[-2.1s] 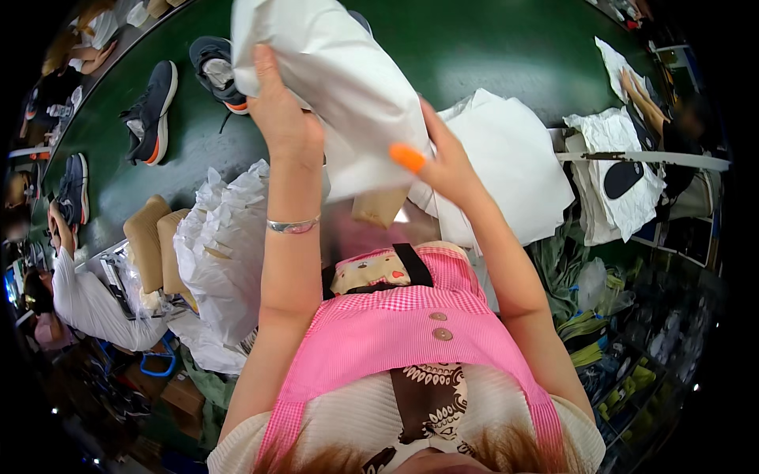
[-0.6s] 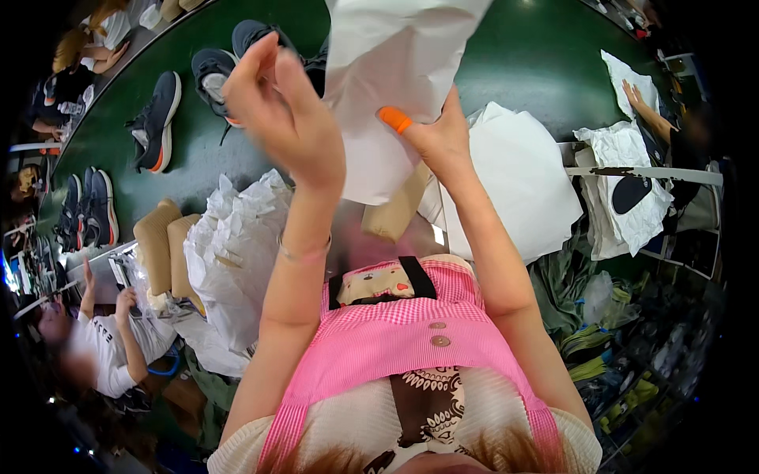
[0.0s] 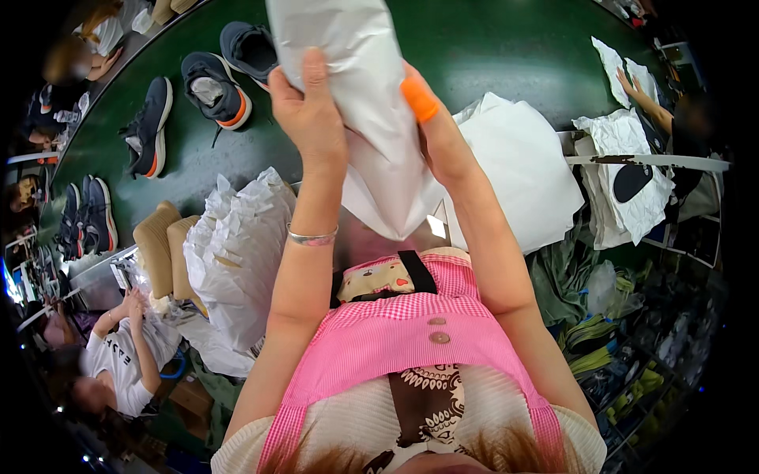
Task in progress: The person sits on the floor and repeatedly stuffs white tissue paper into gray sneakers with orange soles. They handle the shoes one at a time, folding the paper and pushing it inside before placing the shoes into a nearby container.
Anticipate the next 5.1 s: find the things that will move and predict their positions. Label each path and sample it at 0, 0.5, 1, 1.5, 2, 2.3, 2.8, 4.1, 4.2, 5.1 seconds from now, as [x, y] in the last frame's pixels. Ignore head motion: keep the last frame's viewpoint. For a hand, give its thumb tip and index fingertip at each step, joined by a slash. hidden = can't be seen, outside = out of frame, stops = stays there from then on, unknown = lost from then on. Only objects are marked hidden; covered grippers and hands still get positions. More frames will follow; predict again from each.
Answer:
gray sneaker with orange heel: [249, 51] [249, 51] [249, 51] [249, 51] [249, 51] [249, 51] [249, 51] [249, 51] [197, 49] [306, 36]
white tissue paper stuffing: [358, 101] [373, 116] [320, 66] [296, 61] [337, 68] [363, 78] [337, 62] [318, 83] [331, 80] [360, 84]
left hand: [314, 51]/[314, 56] [320, 63]/[348, 53] [266, 66]/[300, 43] [243, 76]/[279, 44] [337, 89]/[319, 56] [352, 83]/[347, 55] [321, 71]/[336, 54] [258, 77]/[248, 71] [252, 99]/[236, 80] [324, 56]/[318, 28]
right hand: [398, 85]/[381, 63] [422, 59]/[395, 61] [388, 118]/[408, 70] [376, 123]/[376, 76] [425, 85]/[395, 80] [445, 91]/[418, 78] [437, 98]/[404, 100] [345, 117]/[369, 76] [359, 112]/[385, 74] [395, 96]/[417, 63]

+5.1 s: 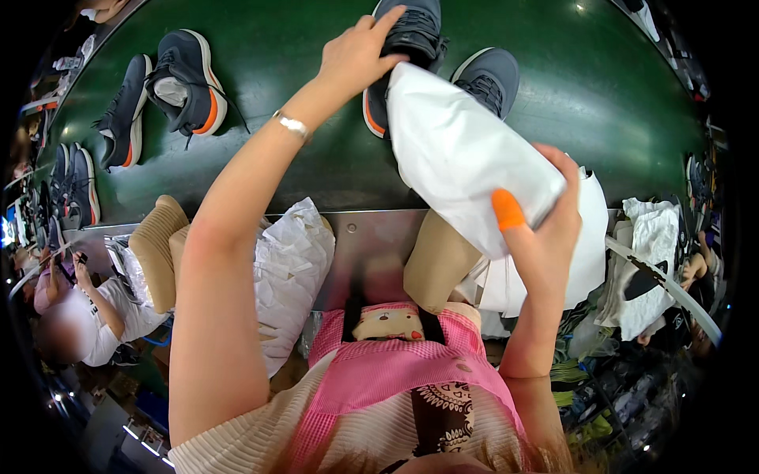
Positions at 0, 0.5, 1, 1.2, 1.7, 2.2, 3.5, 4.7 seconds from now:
gray sneaker with orange heel: [404, 47] [356, 55] [348, 61] [346, 68] [332, 80] [327, 78] [325, 65] [325, 65]
white tissue paper stuffing: [465, 156] [381, 102] [360, 82] [356, 79] [326, 86] [322, 81] [318, 70] [318, 70]
tan cardboard shoe insert: [439, 261] [439, 261] [439, 261] [439, 261] [439, 261] [439, 261] [445, 236] [431, 274]
left hand: [396, 53]/[397, 12] [344, 68]/[349, 43] [337, 66]/[336, 46] [332, 62]/[334, 41] [305, 70]/[312, 39] [315, 93]/[304, 46] [460, 182]/[465, 172] [447, 195]/[441, 198]
right hand: [502, 191]/[541, 149] [401, 121]/[428, 75] [372, 101]/[393, 61] [366, 95]/[383, 59] [355, 80]/[367, 39] [342, 89]/[346, 33] [468, 208]/[482, 185] [443, 257]/[460, 229]

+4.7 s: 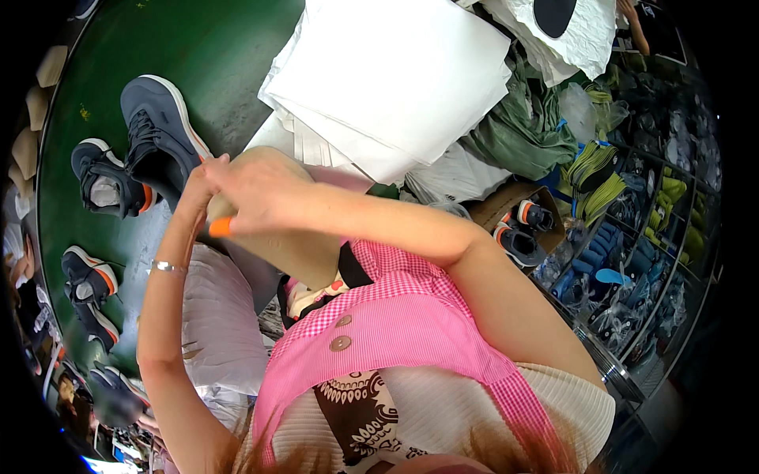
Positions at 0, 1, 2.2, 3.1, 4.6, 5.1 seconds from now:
white tissue paper stuffing: [389, 73] [413, 54] [263, 131] [218, 117] [219, 79] [196, 64]
tan cardboard shoe insert: [282, 223] [291, 189] hidden hidden hidden hidden
left hand: [228, 158]/[234, 163] [254, 165]/[257, 140] [157, 117]/[162, 92] [85, 155]/[117, 87] [73, 128]/[91, 78] [151, 105]/[176, 63]
right hand: [224, 222]/[216, 187] [373, 52]/[372, 50] [248, 127]/[252, 23] [200, 40]/[199, 77] [245, 9]/[204, 42] [214, 61]/[231, 65]

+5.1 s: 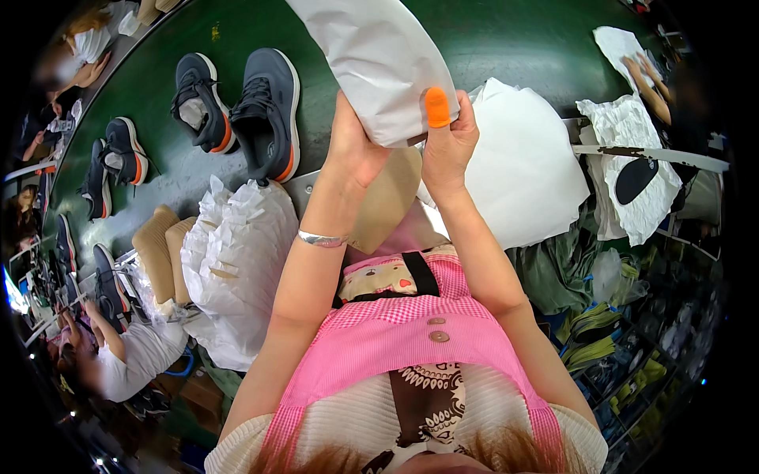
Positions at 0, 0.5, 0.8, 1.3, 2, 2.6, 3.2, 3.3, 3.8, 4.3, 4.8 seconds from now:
gray sneaker with orange heel: [266, 114] [266, 114] [266, 114] [266, 114] [342, 70] [337, 81] [328, 70] [327, 70] [327, 79] [324, 86] [315, 95]
white tissue paper stuffing: [382, 69] [366, 76] [369, 78] [389, 65] [410, 108] [370, 80] [345, 92] [344, 92] [328, 91] [323, 93] [312, 73]
left hand: [353, 72]/[385, 60] [328, 81]/[363, 67] [335, 78]/[358, 73] [322, 103]/[318, 77] [351, 60]/[361, 50] [350, 61]/[360, 55] [338, 62]/[346, 57] [338, 63]/[345, 55] [322, 84]/[309, 48] [320, 87]/[304, 75] [310, 65]/[302, 40]
right hand: [434, 92]/[432, 101] [417, 97]/[404, 99] [416, 95]/[398, 99] [406, 93]/[431, 79] [439, 140]/[475, 110] [375, 92]/[416, 71] [350, 95]/[362, 65] [344, 96]/[357, 63] [336, 99]/[345, 55] [330, 94]/[334, 56] [327, 84]/[331, 71]

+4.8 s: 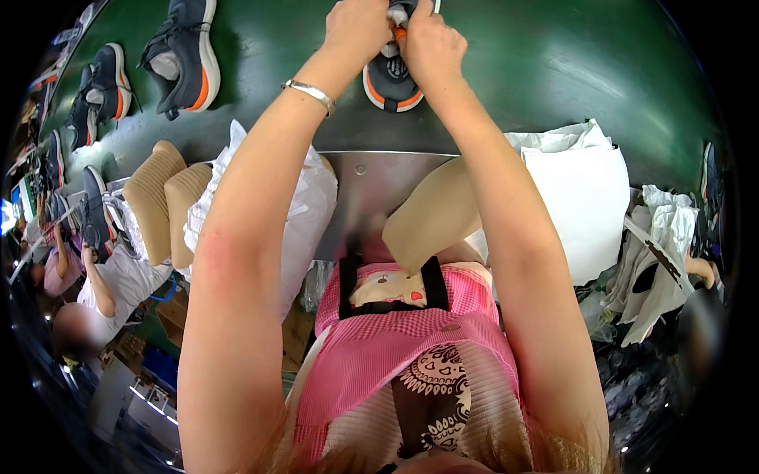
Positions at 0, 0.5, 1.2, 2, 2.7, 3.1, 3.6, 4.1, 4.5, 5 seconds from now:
gray sneaker with orange heel: [394, 52] [389, 34] [377, 42] [362, 41] [348, 37] [347, 41] [339, 32] [333, 34] [326, 23] [326, 44]
white tissue paper stuffing: [396, 19] [379, 28] [367, 33] [354, 35] [340, 30] [338, 33] [335, 37] [333, 17] outside [326, 47]
left hand: [397, 8]/outside [373, 49]/outside [371, 44]/[345, 44] [351, 41]/[331, 39] [343, 46]/[325, 45] [317, 24]/[317, 43] [307, 15]/[322, 27] outside/[312, 17] [299, 7]/[294, 12] [313, 54]/[306, 48]
right hand: [410, 37]/[423, 25] [391, 49]/[419, 4] [381, 42]/[406, 14] [366, 43]/[394, 8] [359, 45]/[386, 16] [444, 68]/[434, 49] [365, 106]/[352, 72] [358, 77]/[350, 52] [370, 54]/[354, 29] [369, 95]/[355, 79]

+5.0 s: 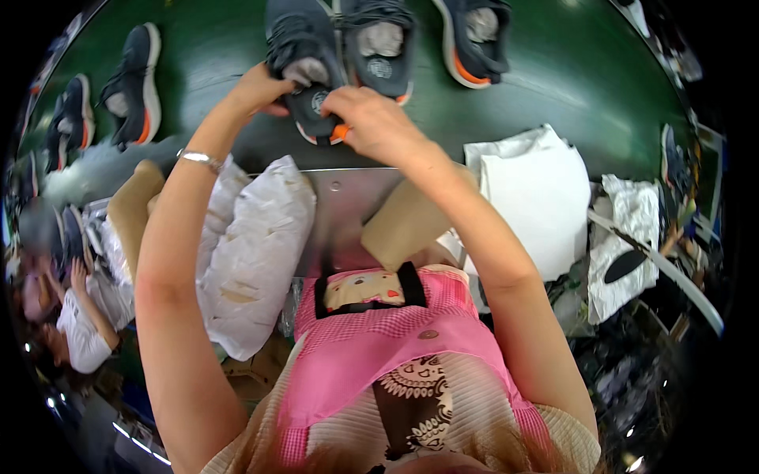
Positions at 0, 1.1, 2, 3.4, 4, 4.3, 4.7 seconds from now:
gray sneaker with orange heel: [134, 88] [134, 88] [134, 88] [134, 88] [134, 88] [117, 86] [210, 34]
gray sneaker with orange heel: [306, 69] [320, 71] [329, 93] [373, 218] [256, 69] stops
white tissue paper stuffing: [116, 104] [116, 104] [116, 104] [116, 104] [116, 104] [106, 109] [203, 61]
white tissue paper stuffing: [306, 72] hidden hidden [466, 320] [451, 163] [463, 153] [471, 165]
left hand: [294, 79]/[287, 72] [297, 20]/[274, 44] [277, 14]/[309, 24] [362, 273]/[330, 192] [182, 69]/[174, 66] [134, 116]/[122, 116] [231, 73]/[227, 64]
right hand: [346, 120]/[333, 104] [316, 90]/[327, 86] [359, 87]/[366, 54] [466, 337]/[473, 299] [453, 236]/[469, 206] [456, 223]/[472, 187] [450, 243]/[468, 205]

